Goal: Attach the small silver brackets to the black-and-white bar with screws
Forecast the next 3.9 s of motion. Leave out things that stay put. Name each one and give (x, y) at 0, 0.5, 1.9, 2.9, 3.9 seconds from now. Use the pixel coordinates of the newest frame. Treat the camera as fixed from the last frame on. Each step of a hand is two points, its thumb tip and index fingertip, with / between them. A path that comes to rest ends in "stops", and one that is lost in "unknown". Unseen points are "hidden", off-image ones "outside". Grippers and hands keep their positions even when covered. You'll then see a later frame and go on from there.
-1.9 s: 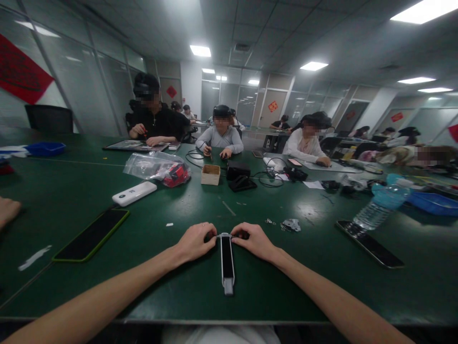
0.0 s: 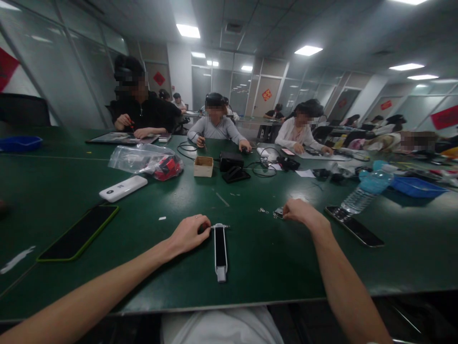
small silver bracket: hidden hidden (283, 215) (220, 226) (218, 227)

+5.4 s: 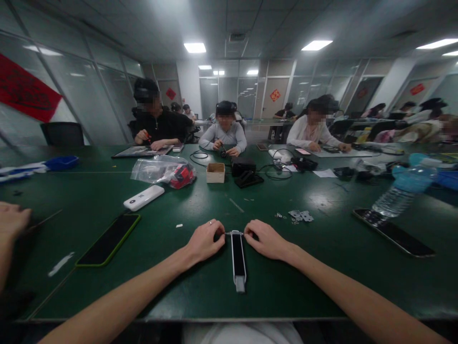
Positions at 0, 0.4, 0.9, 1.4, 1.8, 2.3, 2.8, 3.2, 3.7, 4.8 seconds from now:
right hand: (245, 235)/(246, 238) (245, 235)/(246, 238) (245, 235)/(245, 237) (245, 235)/(245, 237) (247, 235)/(248, 235) (294, 209)/(293, 210) (299, 214)/(293, 216) (297, 215)/(292, 216) (295, 219)/(295, 221) (290, 219)/(295, 224)

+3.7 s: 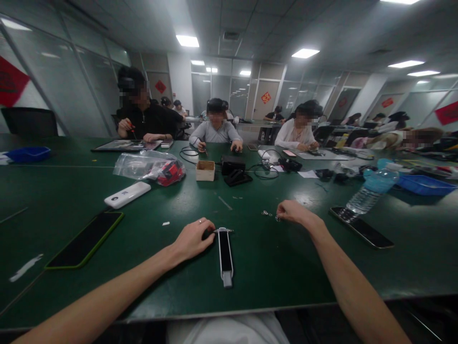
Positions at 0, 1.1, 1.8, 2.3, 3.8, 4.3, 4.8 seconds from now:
small silver screw: hidden hidden (263, 216) (232, 231) stops
right hand: (280, 217)/(279, 218) (275, 216)/(280, 222) (263, 213)/(264, 214) (235, 232)/(232, 231) (233, 234)/(230, 229) stops

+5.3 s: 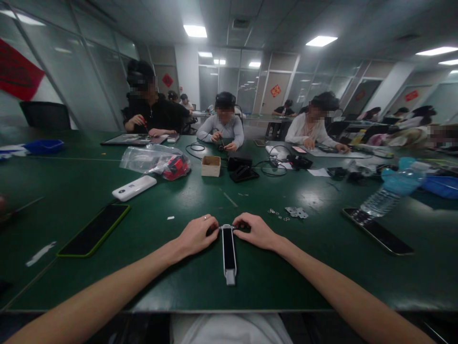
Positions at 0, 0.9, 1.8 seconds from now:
right hand: (235, 232)/(233, 226) (236, 233)/(233, 227) (278, 213)/(279, 215)

